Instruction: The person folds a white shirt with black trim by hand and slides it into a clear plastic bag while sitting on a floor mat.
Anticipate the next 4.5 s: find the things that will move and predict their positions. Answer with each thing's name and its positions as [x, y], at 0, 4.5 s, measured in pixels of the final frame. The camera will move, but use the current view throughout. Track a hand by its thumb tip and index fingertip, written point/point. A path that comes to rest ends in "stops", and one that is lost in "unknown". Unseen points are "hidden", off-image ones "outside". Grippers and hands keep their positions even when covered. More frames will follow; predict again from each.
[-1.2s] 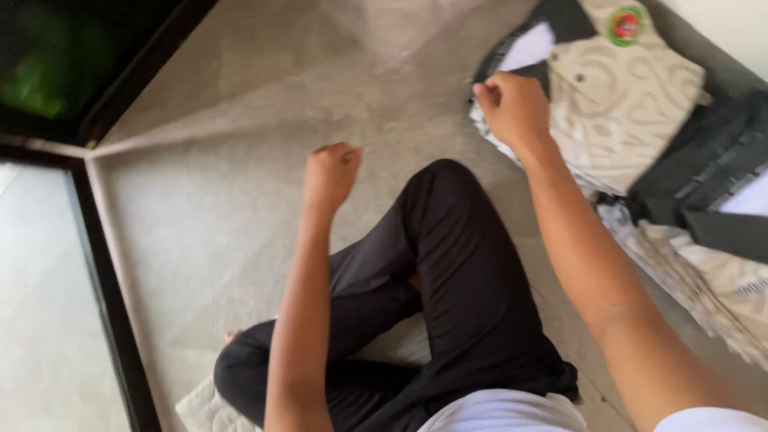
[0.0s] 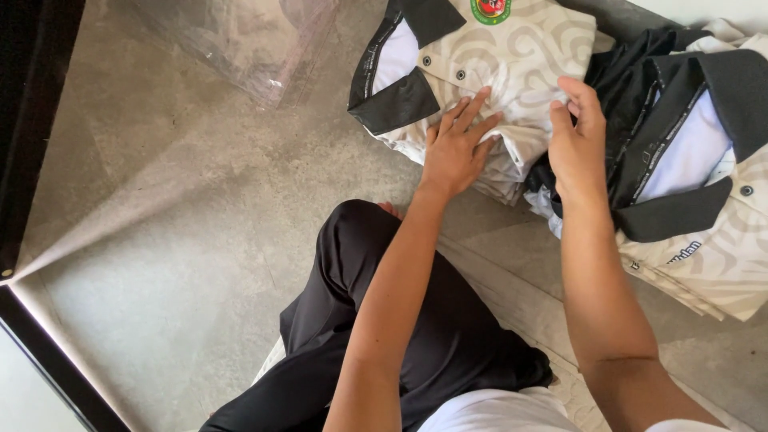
white polo shirt with black collar: [486, 78] [270, 174]
left hand: [491, 140]/[501, 119] [232, 204]/[223, 196]
right hand: [558, 104]/[559, 83] [205, 125]/[179, 94]

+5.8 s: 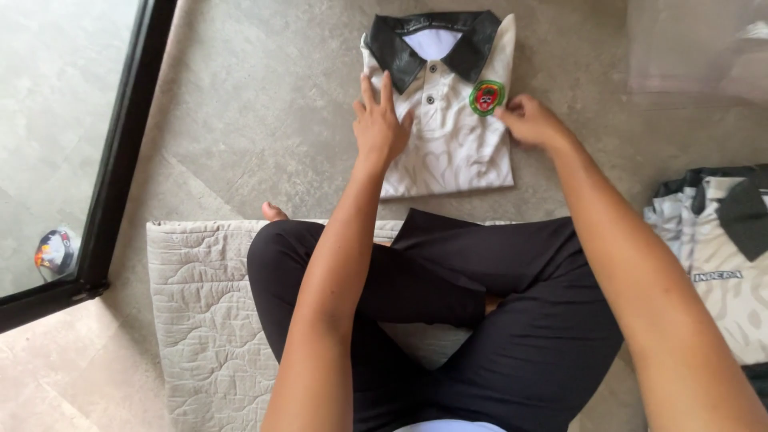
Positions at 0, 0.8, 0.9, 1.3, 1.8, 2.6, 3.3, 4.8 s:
white polo shirt with black collar: [439, 108] [439, 117] [440, 114] [444, 118] [445, 123] stops
left hand: [412, 110]/[385, 74] [384, 168]/[374, 164] [385, 169]/[374, 164] [393, 161]/[378, 168] [420, 152]/[396, 123] [450, 161]/[435, 124] [438, 132]/[415, 101] [444, 144]/[431, 107]
right hand: [495, 109]/[506, 110] [503, 184]/[507, 181] [506, 182]/[508, 178] [507, 184]/[511, 182] [504, 147]/[519, 130] [453, 159]/[473, 116] [445, 121]/[457, 86] [468, 170]/[461, 124]

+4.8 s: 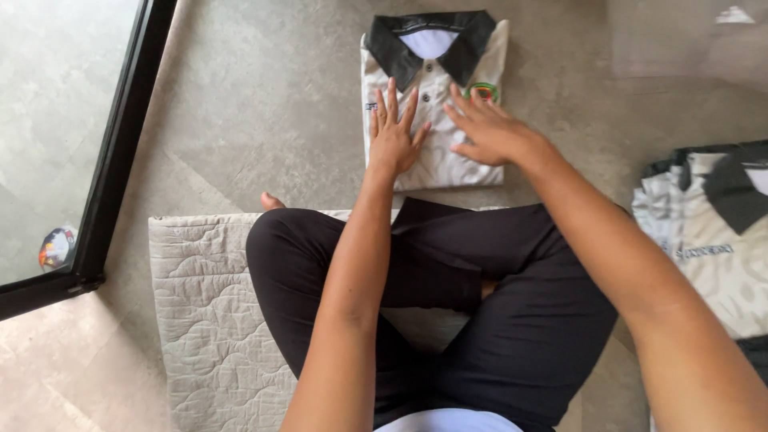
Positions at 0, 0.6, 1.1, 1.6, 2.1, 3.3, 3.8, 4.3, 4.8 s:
left hand: [430, 125]/[416, 89] [402, 151]/[384, 137] [379, 158]/[364, 158] [373, 168]/[365, 163] [377, 171]/[362, 160] [431, 148]/[413, 120] [477, 120]/[470, 97] [683, 84]/[673, 71] outside
right hand: [453, 148]/[445, 105] [470, 146]/[481, 121] [477, 158]/[491, 152] [480, 159]/[498, 150] [487, 153]/[505, 152] [442, 142]/[453, 109] [551, 58]/[557, 52] outside unknown

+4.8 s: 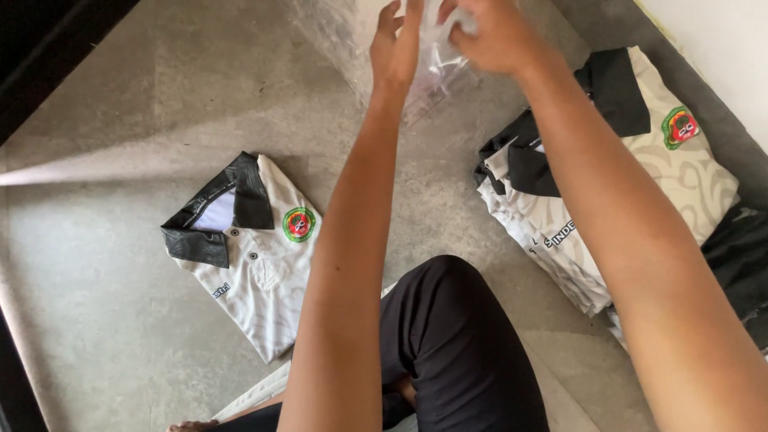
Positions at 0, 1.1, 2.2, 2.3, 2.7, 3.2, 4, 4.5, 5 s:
clear plastic bag: hidden hidden hidden hidden [421, 53] [425, 56] [410, 64] [418, 65] [397, 79]
stack of clear plastic bags: hidden [402, 42] [419, 54] [418, 50] [446, 77] stops
left hand: outside/[400, 2] [356, 58]/[326, 53] [399, 111]/[374, 105] [391, 108]/[367, 106] [372, 110]/[371, 112] [348, 104]/[349, 106] [354, 110]/[358, 108] [355, 109]/[363, 107] [325, 118]/[330, 129]

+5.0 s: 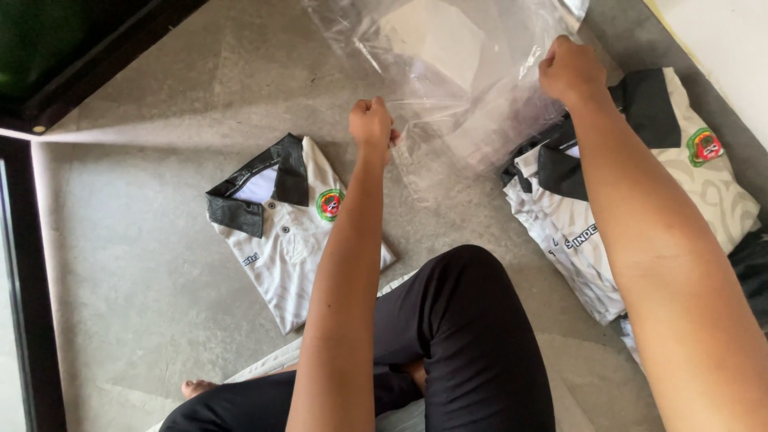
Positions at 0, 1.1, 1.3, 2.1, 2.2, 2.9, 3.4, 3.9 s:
clear plastic bag: [444, 78] [402, 92] [348, 151] [245, 240] [250, 237] [256, 245] [252, 258] [221, 266]
left hand: [376, 105]/[379, 114] [328, 121]/[330, 122] [263, 174]/[265, 175] [215, 288]/[205, 288] [232, 283]/[201, 289] [308, 281]/[308, 279] [306, 294]/[306, 284] [294, 282]/[279, 268]
right hand: [551, 56]/[553, 63] [486, 40]/[485, 48] [422, 92]/[420, 98] [360, 232]/[382, 216] [364, 230]/[382, 220] [342, 257]/[361, 264] [325, 252]/[337, 249] [342, 238]/[330, 230]

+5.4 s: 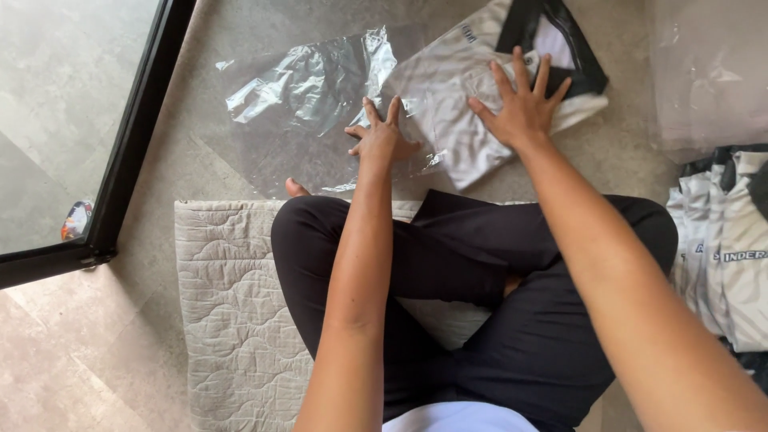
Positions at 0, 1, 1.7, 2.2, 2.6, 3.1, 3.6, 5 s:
white polo shirt with black collar: [494, 94] [513, 96] [522, 97] [522, 97] [522, 97] [525, 95] [528, 106] [533, 142]
left hand: [421, 145]/[394, 99] [420, 151]/[415, 112] [410, 155]/[410, 112] [447, 140]/[446, 103] [483, 148]/[488, 113] [482, 140]/[484, 111] [467, 143]/[485, 112] [455, 162]/[459, 115]
right hand: [469, 102]/[494, 63] [494, 131]/[503, 86] [496, 138]/[515, 91] [506, 108]/[528, 66] [521, 57]/[521, 23] [508, 57]/[514, 34] [529, 103]/[527, 86] [529, 153]/[558, 111]

